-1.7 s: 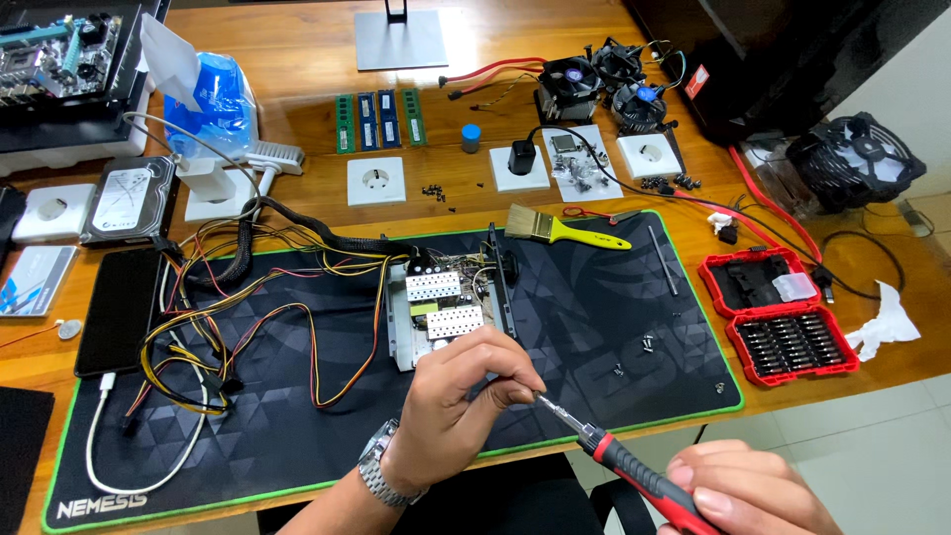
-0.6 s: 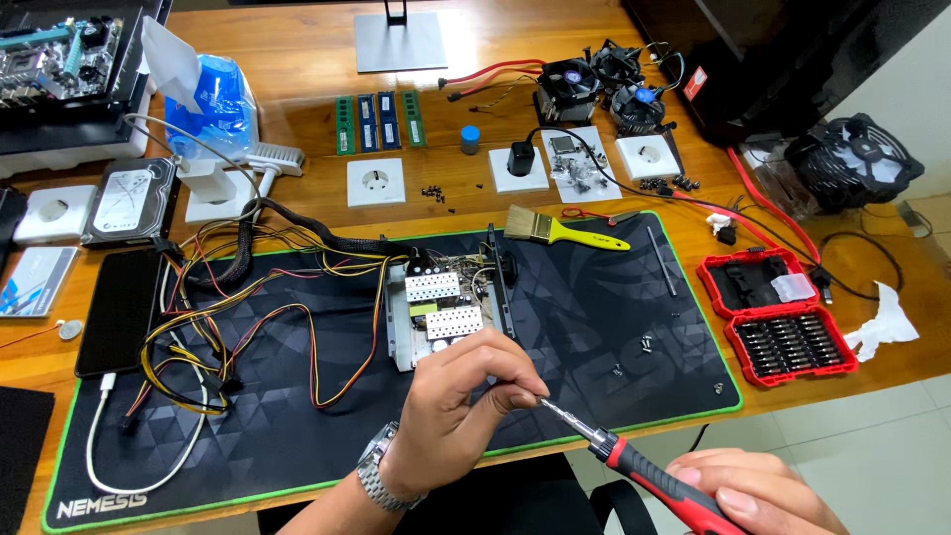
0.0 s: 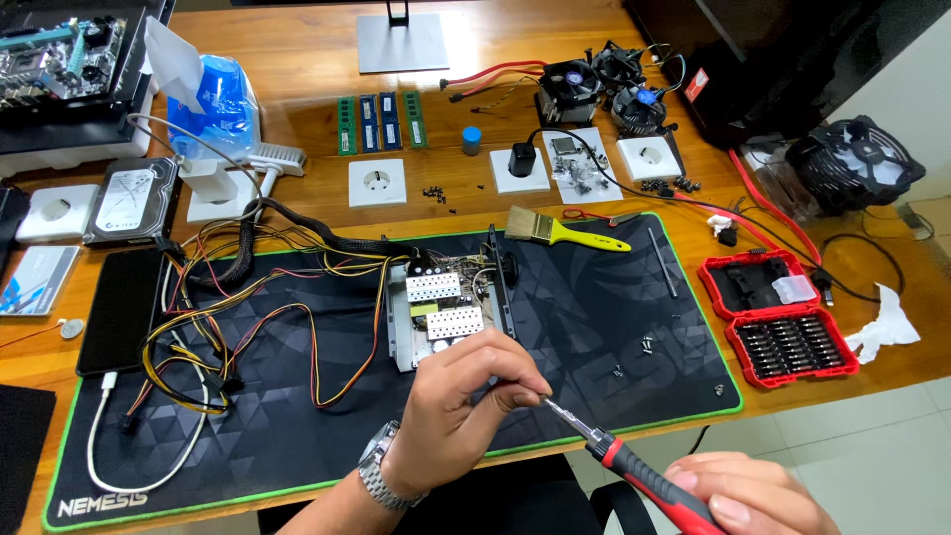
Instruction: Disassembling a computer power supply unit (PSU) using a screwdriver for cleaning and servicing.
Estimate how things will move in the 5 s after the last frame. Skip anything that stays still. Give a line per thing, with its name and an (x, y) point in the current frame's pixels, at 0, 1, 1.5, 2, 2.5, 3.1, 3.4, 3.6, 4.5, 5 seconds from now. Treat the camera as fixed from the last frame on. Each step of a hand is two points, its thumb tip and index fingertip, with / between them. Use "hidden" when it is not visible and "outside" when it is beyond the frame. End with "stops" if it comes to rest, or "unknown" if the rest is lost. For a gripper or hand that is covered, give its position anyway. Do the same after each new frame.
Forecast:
red and black screwdriver: (639, 473) (601, 471) (613, 488) (628, 490) (857, 456) (695, 389) (696, 398) (700, 399) (733, 310) (739, 309)
silver screwdriver bit: (551, 404) (563, 391) (594, 404) (606, 409) (649, 362) (682, 326) (682, 335) (691, 341) (753, 302) (752, 305)
left hand: (537, 382)/(542, 389) (557, 365)/(562, 377) (594, 376)/(602, 389) (612, 384)/(614, 395) (612, 338)/(612, 343) (572, 313)/(569, 322) (579, 318)/(580, 319) (611, 328)/(597, 318) (744, 321)/(728, 324) (740, 317)/(738, 319)
right hand: (711, 532)/(713, 485) outside/(636, 518) outside outside (874, 483)/(908, 479) (706, 412)/(715, 406) (705, 418)/(710, 411) (706, 422)/(712, 414) (771, 385)/(772, 384) (811, 402)/(812, 398)

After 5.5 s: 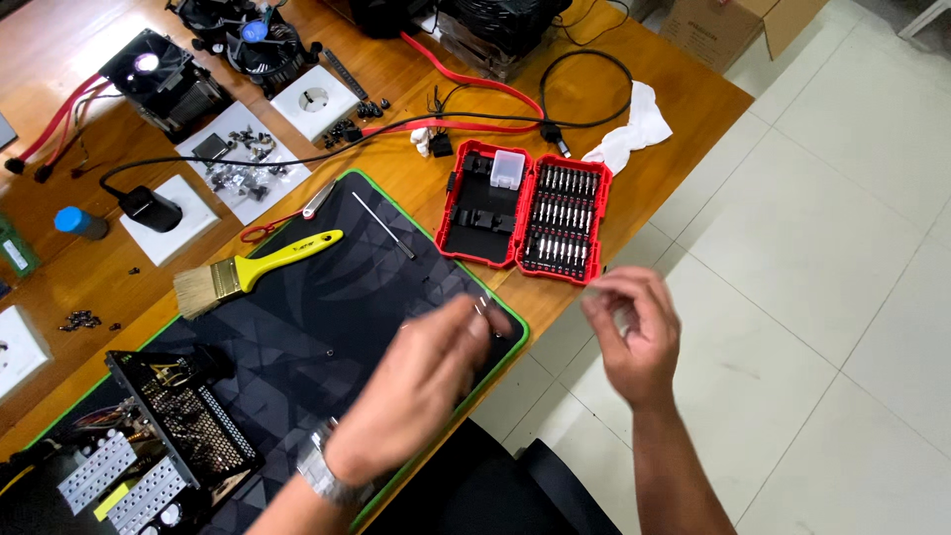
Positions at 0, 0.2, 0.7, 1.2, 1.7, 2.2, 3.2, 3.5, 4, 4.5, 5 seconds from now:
red and black screwdriver: (478, 312) (526, 373) (544, 382) (546, 380) (540, 383) (526, 384) (490, 393) (503, 383) (496, 290) hidden hidden
silver screwdriver bit: (484, 300) (536, 363) (551, 375) (554, 372) (553, 369) (585, 328) (534, 388) (534, 378) (568, 316) (573, 292) (538, 247)
left hand: (483, 321)/(504, 343) (533, 377)/(539, 405) (554, 387)/(554, 416) (551, 384)/(553, 418) (547, 383)/(546, 423) (536, 389)/(537, 424) (523, 384)/(512, 399) (522, 386)/(511, 390) (518, 285)/(503, 290) (511, 267)/(513, 255) (503, 271)/(503, 265)
right hand: (582, 299)/(589, 286) (559, 357)/(547, 338) (557, 374)/(558, 371) (562, 365)/(560, 367) (557, 375)/(548, 367) (603, 330)/(601, 327) (543, 388)/(539, 389) (542, 385)/(542, 382) (566, 327)/(566, 325) (578, 300)/(579, 299) (540, 249)/(540, 251)

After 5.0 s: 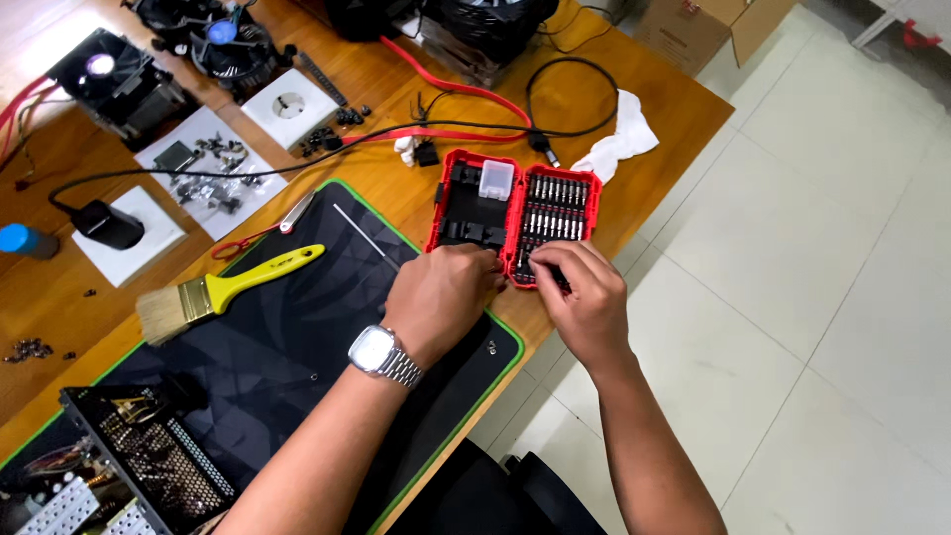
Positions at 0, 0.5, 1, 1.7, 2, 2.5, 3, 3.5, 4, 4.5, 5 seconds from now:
left hand: (494, 282)/(492, 277) (492, 276)/(486, 281) (489, 277)/(488, 279) (487, 279)/(488, 280) (487, 279)/(489, 278) (490, 284)/(491, 280) (481, 282)/(483, 282) (500, 273)/(511, 258) (500, 278)/(514, 268) (497, 277)/(516, 264) (497, 275)/(522, 262)
right hand: (533, 261)/(533, 263) (527, 270)/(524, 269) (526, 273)/(526, 276) (525, 276)/(521, 270) (525, 273)/(527, 272) (527, 270)/(533, 271) (535, 271)/(537, 279) (530, 270)/(536, 281) (526, 272)/(533, 284) (529, 272)/(532, 275) (531, 267)/(533, 273)

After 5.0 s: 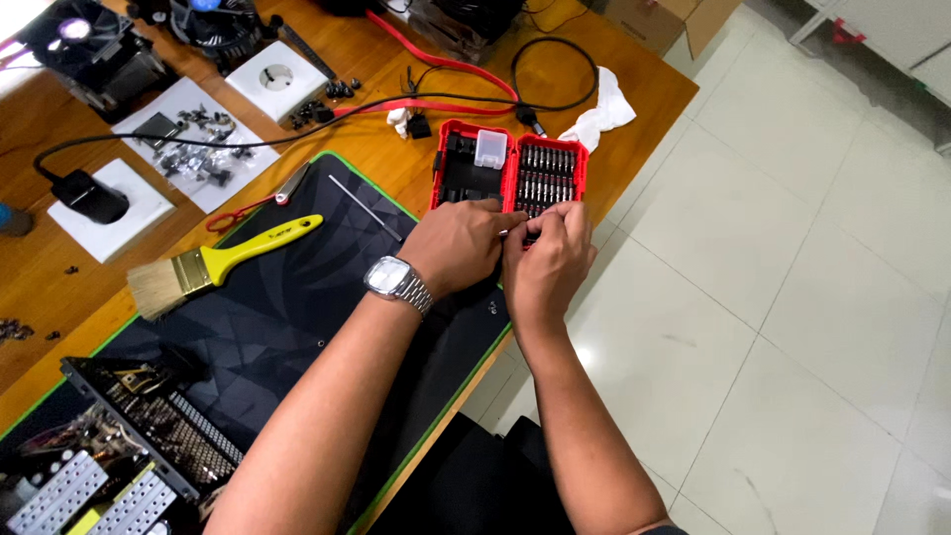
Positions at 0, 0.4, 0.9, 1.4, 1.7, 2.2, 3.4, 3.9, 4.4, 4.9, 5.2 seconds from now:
red and black screwdriver: hidden hidden hidden hidden hidden hidden (545, 299) (580, 263) (561, 271) (552, 285) (604, 292)
left hand: (499, 240)/(520, 229) (499, 238)/(521, 229) (499, 236)/(517, 220) (498, 237)/(520, 223) (500, 241)/(517, 222) (498, 244)/(514, 200) (551, 207)/(555, 232) (506, 216)/(519, 206) (515, 240)/(517, 219) (502, 231)/(521, 228) (501, 225)/(505, 237)
right hand: (528, 234)/(531, 240) (527, 234)/(529, 240) (526, 236)/(531, 242) (528, 233)/(532, 237) (544, 241)/(527, 225) (601, 226)/(577, 198) (541, 308)/(549, 285) (575, 273)/(577, 242) (553, 281)/(549, 254) (573, 299)/(549, 273) (588, 317)/(595, 293)

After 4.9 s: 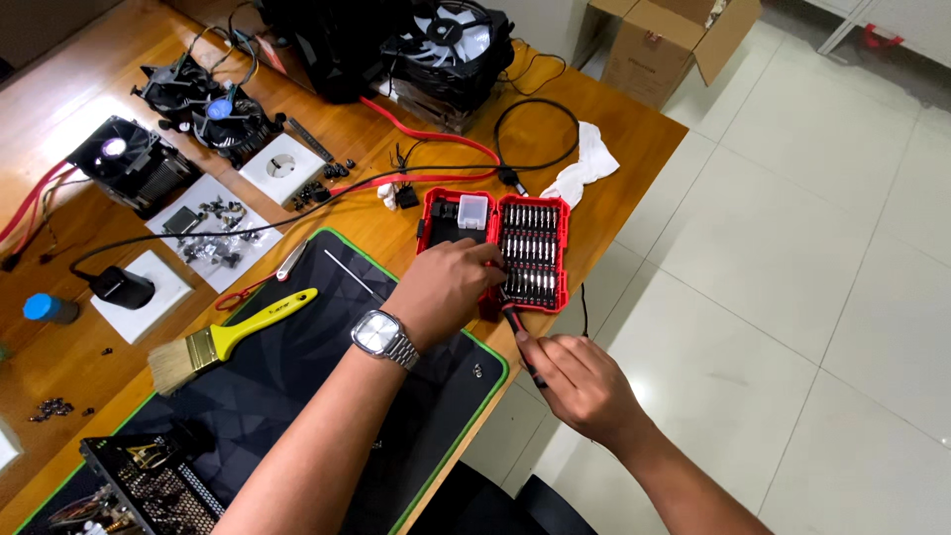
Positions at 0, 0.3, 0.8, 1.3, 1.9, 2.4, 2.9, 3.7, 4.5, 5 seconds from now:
red and black screwdriver: (525, 345) (580, 350) (622, 311) (605, 311) (530, 331) (359, 398) (266, 453) (259, 473) (232, 498) (233, 513)
silver screwdriver bit: hidden hidden hidden hidden (401, 375) outside outside outside outside outside
left hand: (484, 288)/(504, 284) (484, 282)/(489, 294) (508, 303)/(496, 284) (500, 287)/(503, 278) (398, 392)/(397, 405) outside outside outside outside outside
right hand: (548, 358)/(520, 334) (566, 376)/(570, 351) (651, 333)/(627, 314) (625, 327)/(606, 301) (571, 331)/(537, 314) (403, 379)/(361, 385) (295, 434)/(269, 429) (288, 473)/(277, 450) (261, 509)/(247, 483) outside/(246, 484)

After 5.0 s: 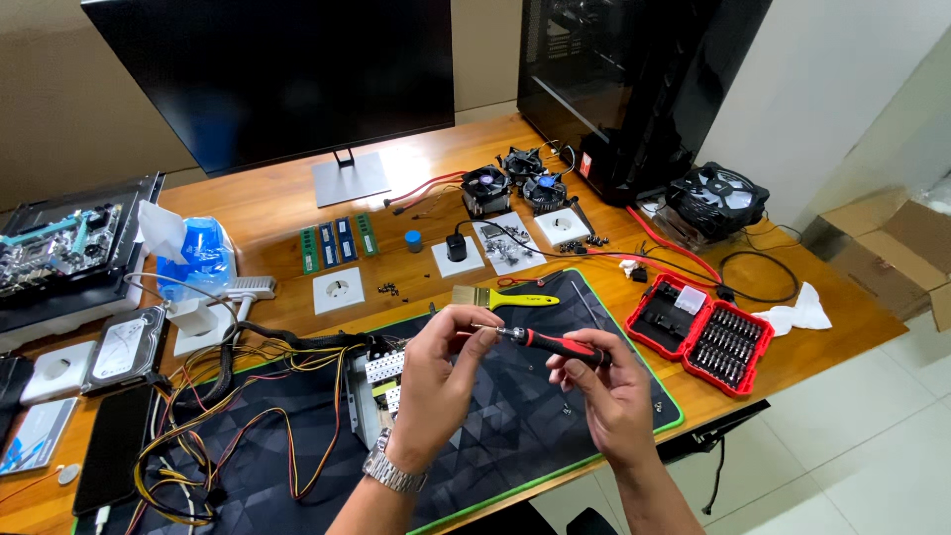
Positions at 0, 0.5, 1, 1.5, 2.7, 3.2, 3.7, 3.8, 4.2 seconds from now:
red and black screwdriver: (559, 345) (561, 351) (547, 355) (545, 362) (579, 414) (572, 384) (563, 379) (560, 369) (542, 376)
silver screwdriver bit: (489, 328) (491, 334) (499, 327) (494, 325) (527, 440) (479, 387) (480, 367) (480, 363) (473, 344)
left hand: (491, 331)/(498, 325) (498, 335)/(501, 335) (506, 333)/(511, 321) (499, 330)/(504, 326) (540, 434)/(548, 433) (497, 385)/(505, 387) (481, 363)/(489, 364) (482, 364)/(488, 363) (453, 339)/(469, 336)
right hand: (570, 362)/(568, 337) (576, 366)/(573, 345) (557, 376)/(550, 351) (555, 381)/(550, 356) (578, 421)/(579, 390) (593, 404)/(601, 382) (573, 393)/(589, 374) (569, 393)/(577, 372) (557, 398)/(567, 372)

